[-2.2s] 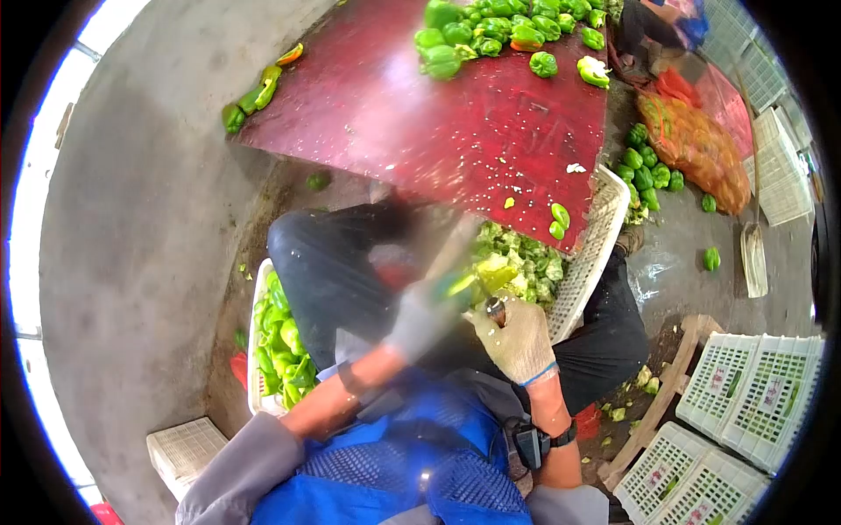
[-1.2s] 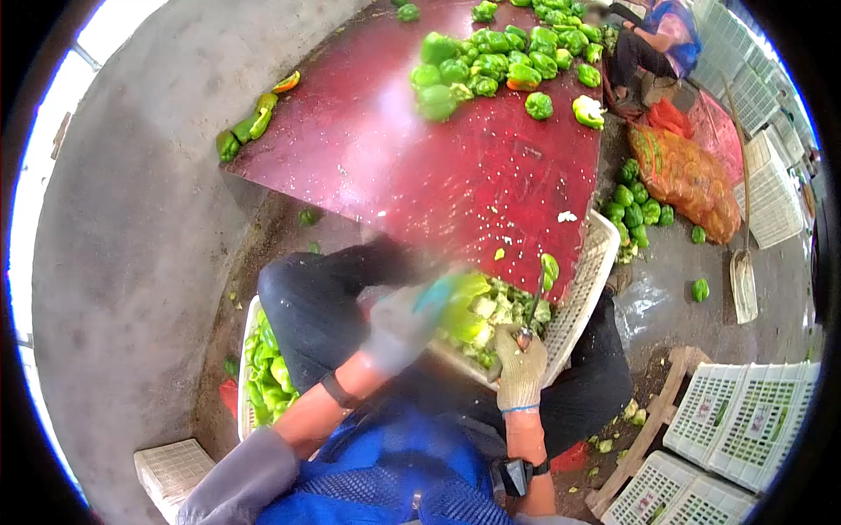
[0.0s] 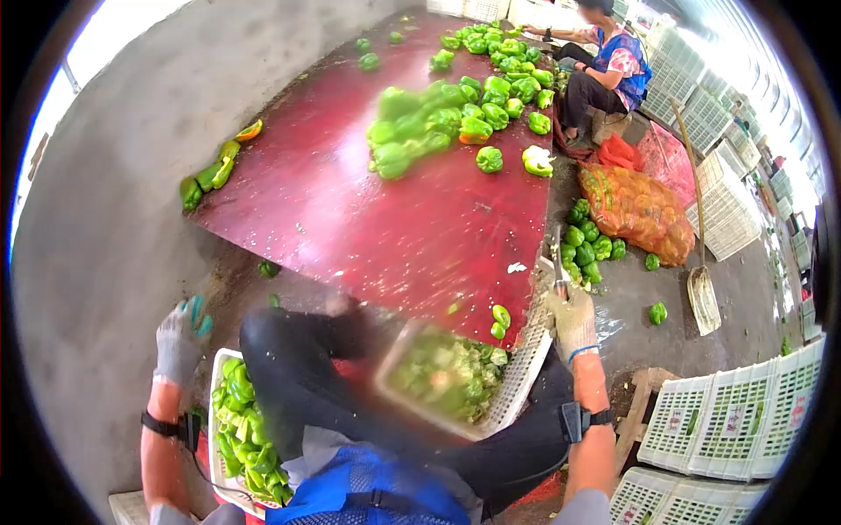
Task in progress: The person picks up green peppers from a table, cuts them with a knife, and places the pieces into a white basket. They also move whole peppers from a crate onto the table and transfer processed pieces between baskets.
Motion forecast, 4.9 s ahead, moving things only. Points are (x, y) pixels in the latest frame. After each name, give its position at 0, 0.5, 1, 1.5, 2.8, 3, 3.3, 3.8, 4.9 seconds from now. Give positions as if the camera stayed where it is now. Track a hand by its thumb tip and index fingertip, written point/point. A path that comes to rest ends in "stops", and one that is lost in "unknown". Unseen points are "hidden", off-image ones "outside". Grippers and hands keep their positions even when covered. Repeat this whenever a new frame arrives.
curved knife: (559, 266) (576, 170) (535, 136) (508, 128) (516, 169) (539, 183) (541, 211) hidden hidden
cut-open pale green pepper: (537, 161) (537, 161) (537, 161) (537, 161) (537, 161) (537, 161) (537, 161) (401, 296) (420, 313)
blocky light green pepper: (382, 134) (382, 134) (382, 134) (382, 134) (386, 218) (391, 209) stops
bunch of green peppers: (438, 118) (438, 118) (437, 118) (435, 122) (450, 183) stops
left hand: (207, 321)/(199, 298) (336, 142)/(331, 133) (390, 94)/(388, 88) (400, 95)/(402, 91) (416, 169)/(412, 156) (383, 162)/(379, 150) (367, 262)/(360, 237) (400, 302)/(391, 286) (445, 328)/(437, 307)
right hand: (550, 292)/(552, 294) (578, 183)/(582, 187) (537, 153)/(540, 148) (512, 132)/(512, 129) (519, 190)/(523, 183) (529, 191)/(531, 189) (521, 215)/(526, 219) (418, 298)/(426, 284) (448, 325)/(451, 319)

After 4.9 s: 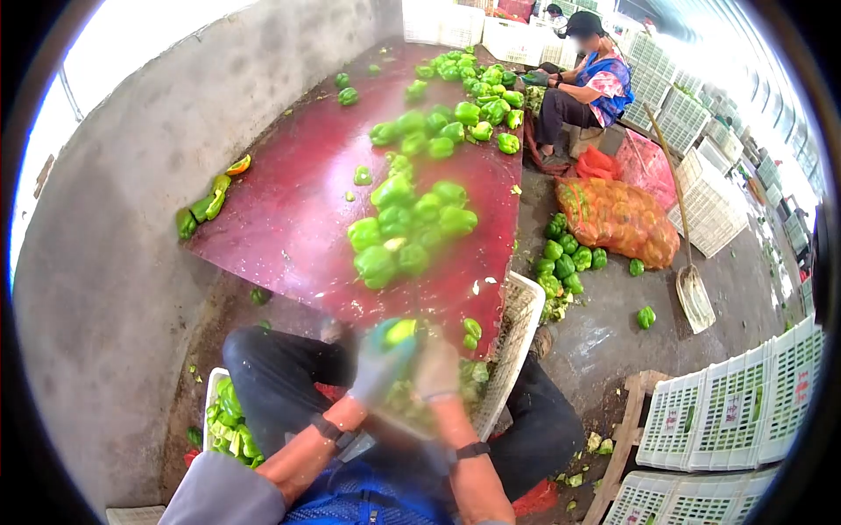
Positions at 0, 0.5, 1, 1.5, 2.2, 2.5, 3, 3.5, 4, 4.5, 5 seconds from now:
curved knife: hidden (451, 323) (440, 343) (433, 361) (425, 383) (467, 352) (484, 347) (442, 352) (435, 336) (474, 329) (452, 340)
cut-open pale green pepper: (401, 332) (408, 362) (379, 349) (384, 344) (420, 325) (399, 276) (415, 303) (228, 330) hidden hidden hidden
large round green pepper: (376, 266) (376, 266) (376, 266) (376, 266) (376, 266) (376, 266) (376, 266) (376, 266) (376, 266) (383, 262) (370, 290)
left hand: (411, 337)/(405, 319) (397, 351)/(411, 338) (358, 332)/(385, 322) (375, 334)/(385, 316) (421, 318)/(422, 301) (403, 284)/(396, 263) (421, 316)/(416, 281) (239, 336)/(218, 308) (219, 410)/(207, 397) (381, 263)/(371, 235) (377, 297)/(353, 267)
right hand: (416, 336)/(419, 330) (431, 361)/(432, 355) (440, 372)/(446, 370) (385, 399)/(398, 390) (409, 382)/(411, 379) (445, 373)/(451, 378) (468, 365)/(474, 368) (446, 379)/(453, 375) (432, 364)/(439, 365) (460, 356)/(461, 352) (436, 349)/(440, 347)

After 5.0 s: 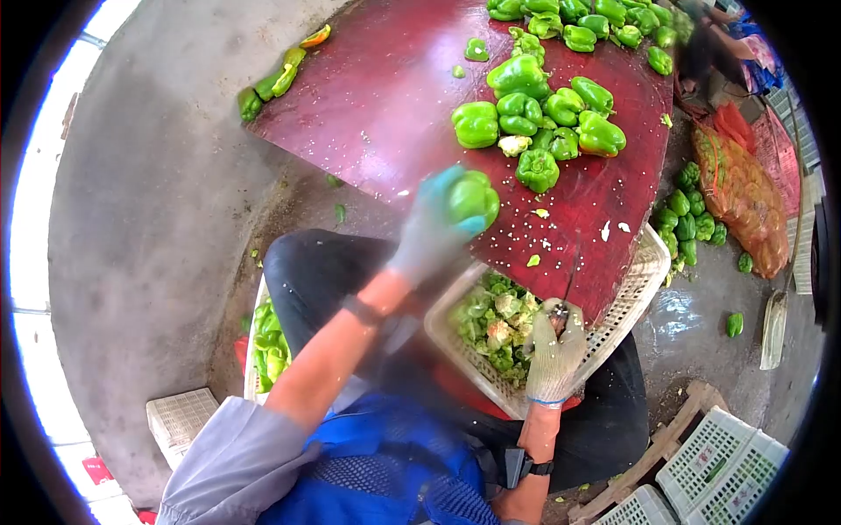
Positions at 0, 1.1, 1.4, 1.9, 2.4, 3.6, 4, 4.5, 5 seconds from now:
curved knife: (564, 302) hidden hidden (524, 219) hidden (553, 205) (513, 179) (542, 210) (524, 246)
large round green pepper: (472, 199) (473, 219) (490, 229) (465, 234) (467, 262) (424, 181) (396, 156) hidden hidden
green pepper half with core: hidden hidden hidden (523, 215) (523, 215) (523, 215) (509, 203) (513, 254) (483, 285)
left hand: (481, 216)/(454, 167) (469, 228)/(442, 187) (490, 224)/(475, 206) (443, 213)/(474, 201) (474, 269)/(487, 241) (449, 187)/(430, 147) (388, 169)/(376, 137) (273, 360)/(262, 343) (268, 387)/(263, 374)
right hand: (542, 309)/(545, 304) (465, 257)/(472, 259) (488, 271)/(492, 275) (511, 251)/(512, 257) (478, 267)/(492, 257) (521, 229)/(540, 231) (497, 205)/(514, 202) (506, 253)/(524, 234) (497, 301)/(494, 278)

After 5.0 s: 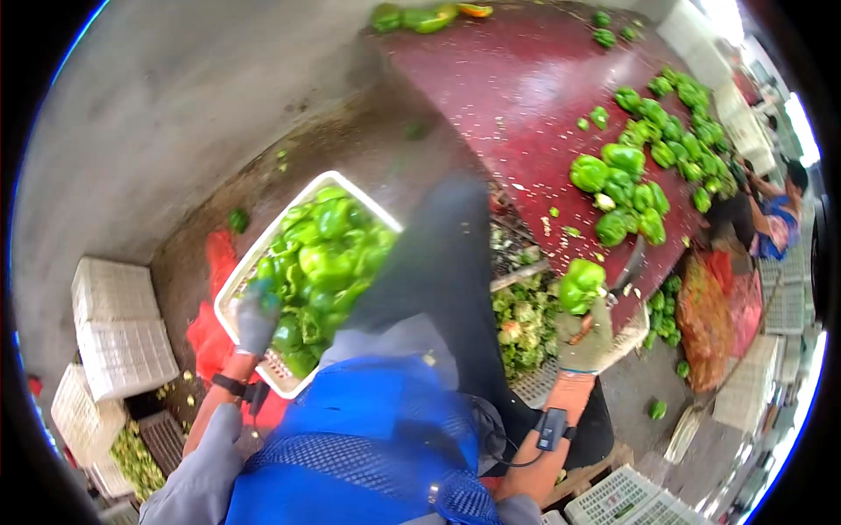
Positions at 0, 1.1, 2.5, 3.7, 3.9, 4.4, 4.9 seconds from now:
curved knife: (627, 272) (622, 356) (628, 229) (626, 290) (618, 288) (578, 327) (600, 348)
small green pepper: (612, 227) (612, 227) (610, 224) (595, 298) (582, 301) (561, 288) (574, 309)
green pepper half with core: (581, 285) (561, 342) (567, 200) hidden hidden hidden hidden
left hand: (276, 297)/(275, 281) (570, 308)/(578, 292) (574, 202)/(580, 181) (602, 307)/(603, 275) (597, 309)/(599, 283) (574, 296)/(574, 271) (586, 309)/(590, 290)
right hand: (595, 298)/(592, 283) (584, 341)/(581, 343) (622, 223)/(626, 231) (622, 305)/(608, 289) (611, 303)/(594, 298) (575, 326)/(586, 324) (596, 344)/(599, 348)

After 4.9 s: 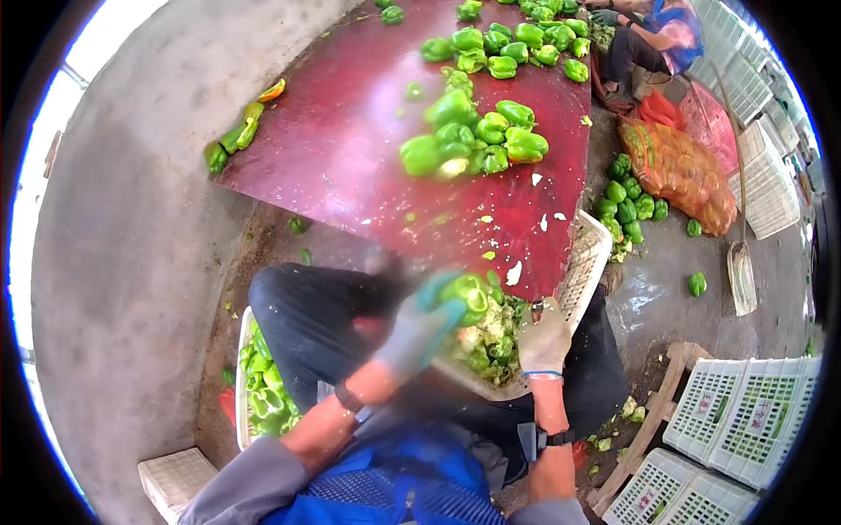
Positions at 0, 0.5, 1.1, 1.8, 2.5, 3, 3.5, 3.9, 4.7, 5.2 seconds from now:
curved knife: (536, 308) (470, 321) (488, 253) (482, 240) (497, 214) (570, 241) (491, 261) (440, 332) (492, 303) (557, 300)
small green pepper: (464, 299) (454, 278) (459, 261) (455, 260) (464, 303) (424, 247) (258, 358) hidden hidden hidden
green pepper half with stem: hidden hidden hidden hidden (472, 234) (536, 273) (449, 308) (413, 346) (430, 363) (425, 326)
left hand: (461, 298)/(463, 272) (452, 274)/(457, 258) (455, 275)/(457, 256) (441, 264)/(454, 248) (461, 312)/(474, 290) (424, 263)/(430, 226) (268, 371)/(247, 337) (416, 351)/(417, 322) (429, 355)/(439, 341) (409, 315)/(431, 297)
right hand: (528, 309)/(535, 310) (461, 323)/(463, 312) (479, 279)/(485, 283) (470, 238)/(483, 226) (468, 237)/(479, 243) (545, 278)/(537, 261) (455, 318)/(467, 298) (423, 350)/(430, 342) (463, 341)/(464, 340) (521, 315)/(525, 320)

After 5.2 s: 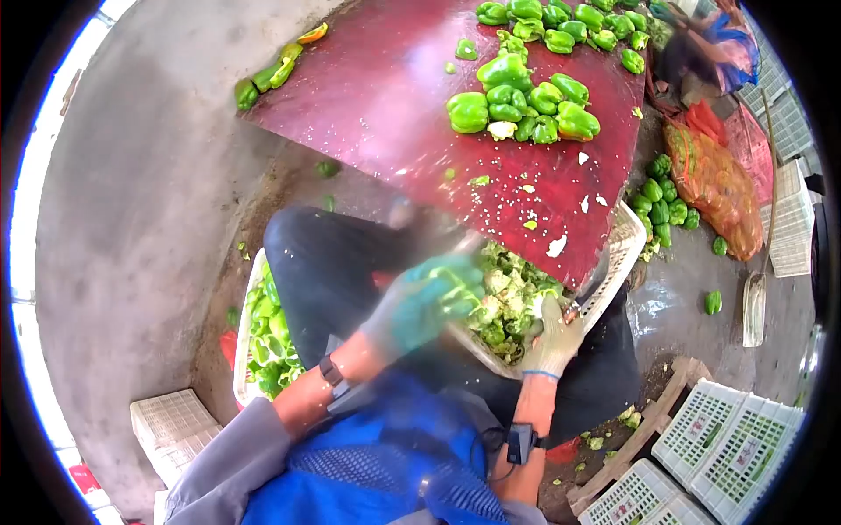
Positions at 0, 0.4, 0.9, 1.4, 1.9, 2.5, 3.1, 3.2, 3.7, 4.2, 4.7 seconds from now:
curved knife: (589, 286) (569, 202) (438, 94) (518, 183) (533, 182) (519, 212) (509, 239) (508, 214) (533, 191) (503, 265) (599, 214)
blocky light green pepper: (468, 112) (468, 112) (451, 115) (493, 181) (495, 181) (501, 180) (498, 204) (496, 201) (485, 219) (486, 253) (455, 158)
green pepper half with stem: (457, 289) (440, 176) (285, 165) hidden hidden hidden hidden hidden hidden hidden hidden
left hand: (443, 274)/(467, 259) (432, 186)/(446, 166) (285, 172)/(286, 143) (280, 329)/(270, 307) (406, 187)/(407, 161) (490, 181)/(481, 166) (495, 203)/(493, 190) (486, 197)/(492, 186) (492, 243)/(499, 210) (476, 244)/(492, 225) (468, 161)/(455, 137)
right hand: (550, 294)/(553, 301) (548, 224)/(555, 224) (447, 116)/(461, 98) (492, 195)/(517, 164) (518, 211)/(524, 210) (509, 219)/(517, 218) (496, 249)/(492, 250) (499, 249)/(497, 251) (518, 220)/(520, 227) (493, 269)/(501, 277) (574, 238)/(579, 240)

